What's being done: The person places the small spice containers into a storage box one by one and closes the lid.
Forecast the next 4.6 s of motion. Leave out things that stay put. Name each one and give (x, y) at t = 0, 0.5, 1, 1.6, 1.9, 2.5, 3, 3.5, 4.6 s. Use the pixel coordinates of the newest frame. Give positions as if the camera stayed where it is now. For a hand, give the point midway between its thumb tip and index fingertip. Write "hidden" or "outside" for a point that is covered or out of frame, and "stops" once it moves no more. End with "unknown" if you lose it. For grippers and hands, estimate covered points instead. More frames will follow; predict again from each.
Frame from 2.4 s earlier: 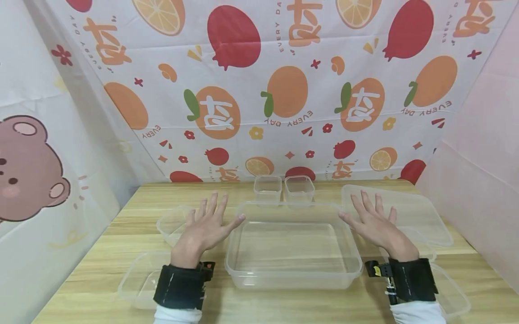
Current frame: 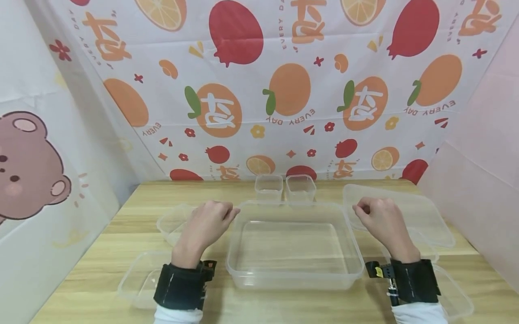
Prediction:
left hand: (220, 219) (221, 219) (223, 221) (225, 220) (222, 217) (184, 213) (166, 214) (156, 221) (150, 229)
right hand: (343, 209) (337, 218) (339, 239) stops

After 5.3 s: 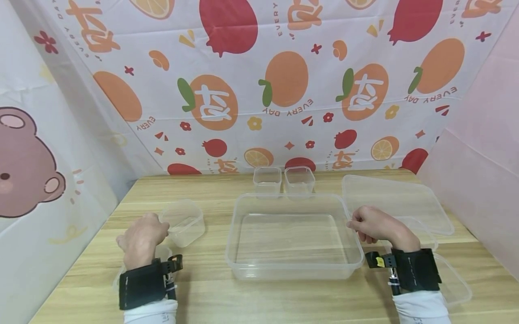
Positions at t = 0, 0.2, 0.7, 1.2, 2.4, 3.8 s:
small clear plastic container: (182, 223) (184, 223) (187, 206) (193, 199) (220, 192) (238, 191)
left hand: (146, 231) (145, 228) (149, 223) (155, 212) (186, 201) (202, 201)

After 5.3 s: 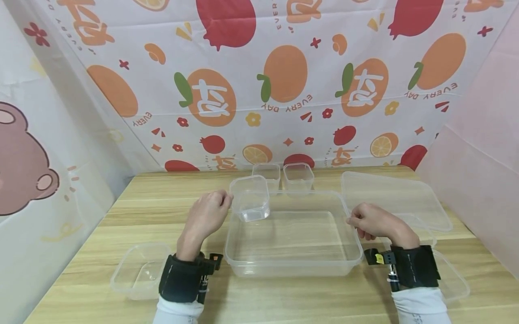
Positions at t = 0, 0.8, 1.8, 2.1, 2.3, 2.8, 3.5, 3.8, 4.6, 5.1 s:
small clear plastic container: (250, 198) (250, 203) (252, 206) (254, 209) (254, 211) stops
left hand: (213, 203) (215, 207) (219, 210) (220, 211) (221, 212) (220, 212) (221, 212) (221, 212) (229, 227) (227, 221)

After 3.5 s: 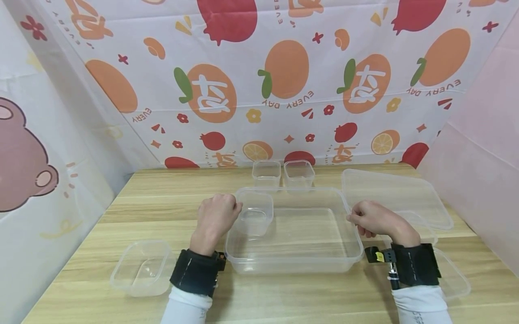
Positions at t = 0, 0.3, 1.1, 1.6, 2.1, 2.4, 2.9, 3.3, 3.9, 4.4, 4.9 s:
left hand: (221, 210) (221, 210) (229, 224) (227, 218) (227, 217) (228, 212) (220, 210) (213, 207) (200, 209) (188, 212) (178, 218)

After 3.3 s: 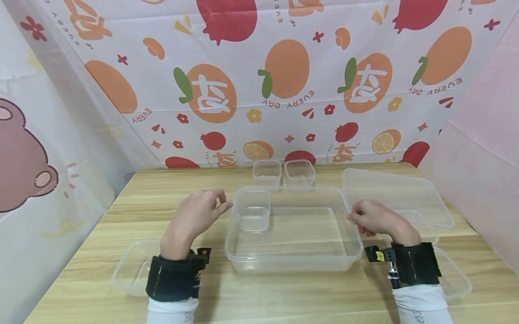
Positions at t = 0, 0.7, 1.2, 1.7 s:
left hand: (214, 208) (201, 210) (189, 213) (178, 218)

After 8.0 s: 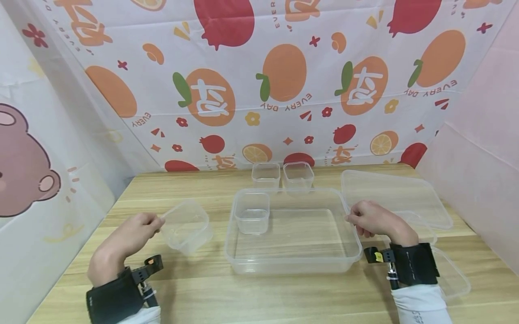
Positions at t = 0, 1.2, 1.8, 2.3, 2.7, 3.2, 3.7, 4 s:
small clear plastic container: (187, 227) (195, 215) (202, 212) (208, 204) (214, 198) (216, 192) (224, 192) (230, 192)
left hand: (147, 223) (157, 214) (165, 209) (170, 203) (174, 199) (178, 193) (184, 195) (190, 196)

